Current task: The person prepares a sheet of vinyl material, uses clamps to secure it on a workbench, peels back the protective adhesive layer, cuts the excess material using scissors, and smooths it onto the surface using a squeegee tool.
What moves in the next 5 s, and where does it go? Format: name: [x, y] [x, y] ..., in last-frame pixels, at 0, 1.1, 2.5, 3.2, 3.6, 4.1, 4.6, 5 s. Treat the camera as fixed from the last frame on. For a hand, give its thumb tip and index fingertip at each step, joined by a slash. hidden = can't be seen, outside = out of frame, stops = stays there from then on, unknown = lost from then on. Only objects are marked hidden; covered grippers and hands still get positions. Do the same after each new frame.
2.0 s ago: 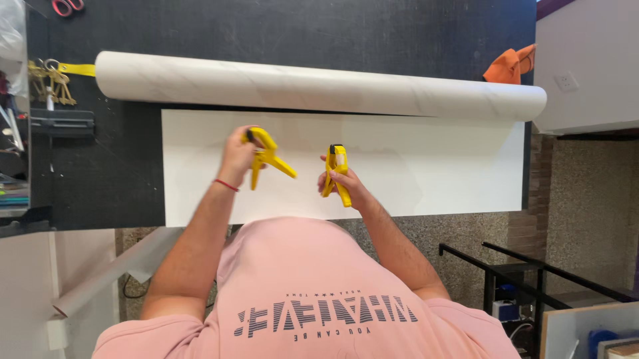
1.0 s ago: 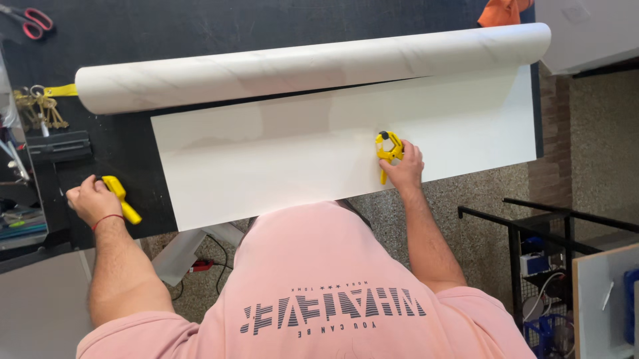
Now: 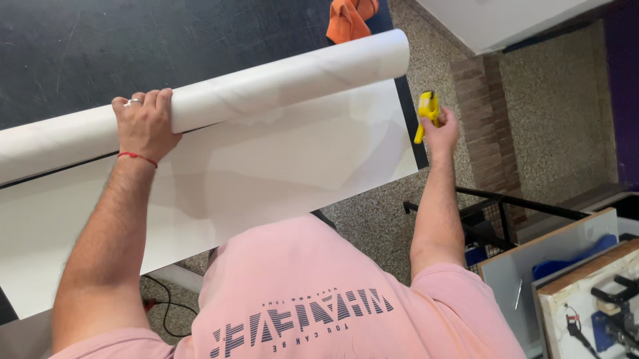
yellow spring clamp: [426, 115] [301, 62] stops
marble-patterned vinyl sheet: [180, 108] [180, 212] [261, 274] [204, 234] [199, 212] [198, 193] [205, 184] [210, 179]
left hand: [176, 125]/[167, 93] [177, 238]/[164, 192] [226, 294]/[227, 294] [144, 205]/[112, 210] [141, 169]/[119, 175] [213, 197]/[172, 173] [202, 176]/[159, 151] [178, 177]/[134, 163]
right hand: [420, 118]/[442, 109] [334, 210]/[331, 169] [368, 242]/[365, 234] [357, 147]/[382, 133] [342, 133]/[364, 112] [330, 100]/[356, 77] [363, 127]/[395, 110] [367, 123]/[399, 106]

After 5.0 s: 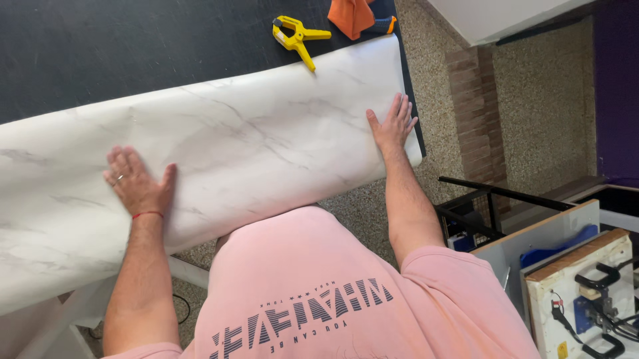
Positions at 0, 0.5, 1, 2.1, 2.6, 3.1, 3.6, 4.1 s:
marble-patterned vinyl sheet: [208, 165] [199, 171] [191, 168] [250, 161] [252, 161] [240, 160] [197, 174] [199, 174]
left hand: [173, 163]/[125, 147] [40, 210]/outside [27, 215]/outside [356, 168]/[337, 123] [355, 167]/[336, 123] [357, 167]/[337, 122] [248, 183]/[219, 158] [204, 204]/[173, 177]
right hand: [368, 111]/[401, 94] [372, 114]/[405, 96] [369, 117]/[400, 99] [369, 121]/[399, 98] [370, 122]/[399, 99] [369, 122]/[397, 100] [362, 130]/[398, 102] [283, 149]/[285, 127]

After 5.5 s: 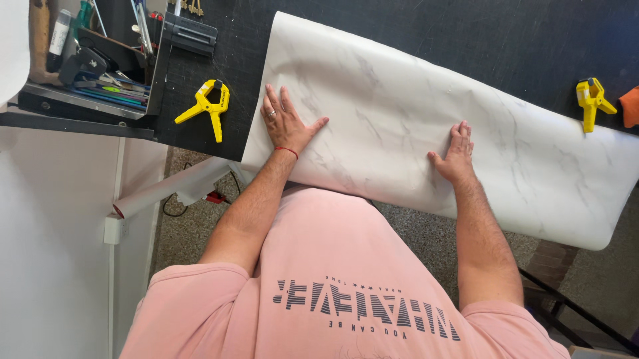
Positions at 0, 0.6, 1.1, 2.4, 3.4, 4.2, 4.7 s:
yellow spring clamp: [592, 103] [592, 103] [592, 103] [592, 103] outside [469, 228] [477, 215]
left hand: [328, 123]/[283, 88] [326, 121]/[282, 87] [399, 195]/[414, 165] [474, 223]/[500, 197] [487, 208]/[507, 198] stops
right hand: [428, 153]/[454, 125] [428, 152]/[454, 124] [424, 154]/[451, 127] [517, 164]/[533, 149] [615, 173]/[621, 158] [460, 234]/[459, 233] [467, 226]/[464, 225]

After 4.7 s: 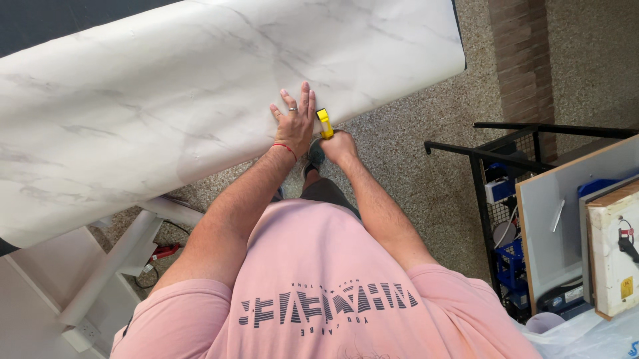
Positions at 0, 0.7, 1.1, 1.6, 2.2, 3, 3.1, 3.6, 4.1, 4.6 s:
yellow spring clamp: outside outside outside outside outside [111, 241] [149, 256] [212, 201] [189, 182] [170, 189]
yellow spring clamp: [326, 124] [328, 138] stops
left hand: [304, 116]/[313, 92] [308, 118]/[310, 92] [239, 147]/[219, 117] [177, 170]/[156, 139] [113, 192]/[87, 161] [119, 210]/[80, 163] [112, 215]/[69, 166] [116, 202]/[98, 163] [111, 188]/[103, 161] [114, 202]/[97, 167]
right hand: [321, 141]/[327, 140] [317, 121]/[312, 103] [314, 121]/[314, 106] [236, 151]/[239, 136] outside [103, 260]/[94, 229] [142, 270]/[139, 243] [202, 218]/[216, 208] [184, 197]/[201, 194] [158, 208]/[187, 192]

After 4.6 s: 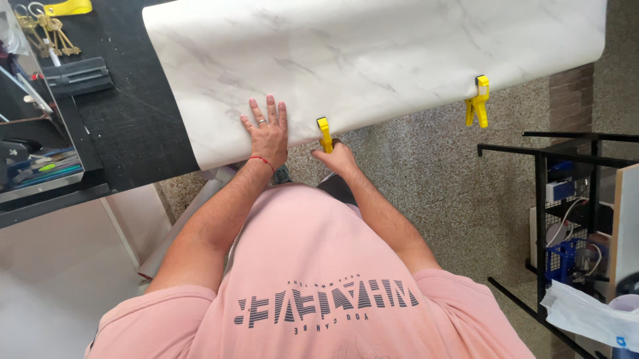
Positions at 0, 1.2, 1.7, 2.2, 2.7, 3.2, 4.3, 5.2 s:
marble-patterned vinyl sheet: [377, 58] [377, 58] [377, 58] [377, 58] [377, 58] [377, 58] [450, 25] [455, 25]
black squeegee: [80, 77] [80, 77] [83, 91] [385, 59] [458, 64] stops
left hand: [281, 141]/[282, 104] [224, 91]/[205, 90] [101, 74]/[83, 68] [363, 57]/[372, 46] [447, 45]/[445, 19] [495, 5]/outside outside outside
right hand: [314, 153]/[330, 145] [383, 110]/[381, 100] [365, 118]/[365, 107] [411, 89]/[420, 52] [465, 59]/[472, 33] outside outside outside

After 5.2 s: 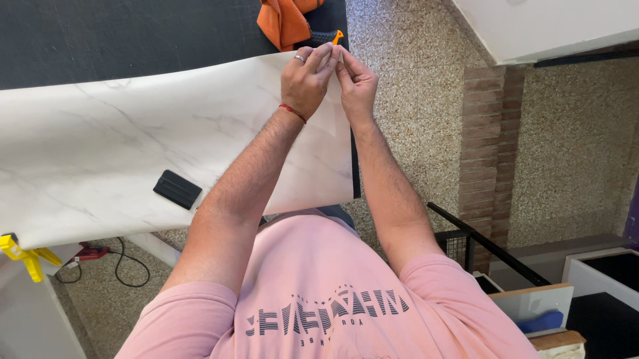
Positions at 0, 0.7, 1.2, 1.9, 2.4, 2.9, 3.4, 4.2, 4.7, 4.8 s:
marble-patterned vinyl sheet: [165, 152] [165, 152] [160, 154] [160, 154] [163, 152] [161, 151] [161, 150] [156, 153] [146, 152] [144, 150]
left hand: [330, 55]/[336, 47] [326, 62]/[330, 66] [302, 126]/[302, 127] [305, 136]/[287, 101] [290, 100]/[286, 100] [289, 106]/[289, 118] [280, 130]/[281, 142] [274, 141]/[275, 147] [224, 97]/[223, 59] [226, 98]/[224, 68]
right hand: [335, 62]/[338, 46] [340, 50]/[337, 57] [344, 45]/[344, 55] [313, 86]/[313, 84] [302, 125]/[300, 119] [325, 53]/[328, 58] [330, 48]/[334, 54] [274, 168]/[275, 138] [284, 172]/[278, 164] [287, 173]/[282, 166]

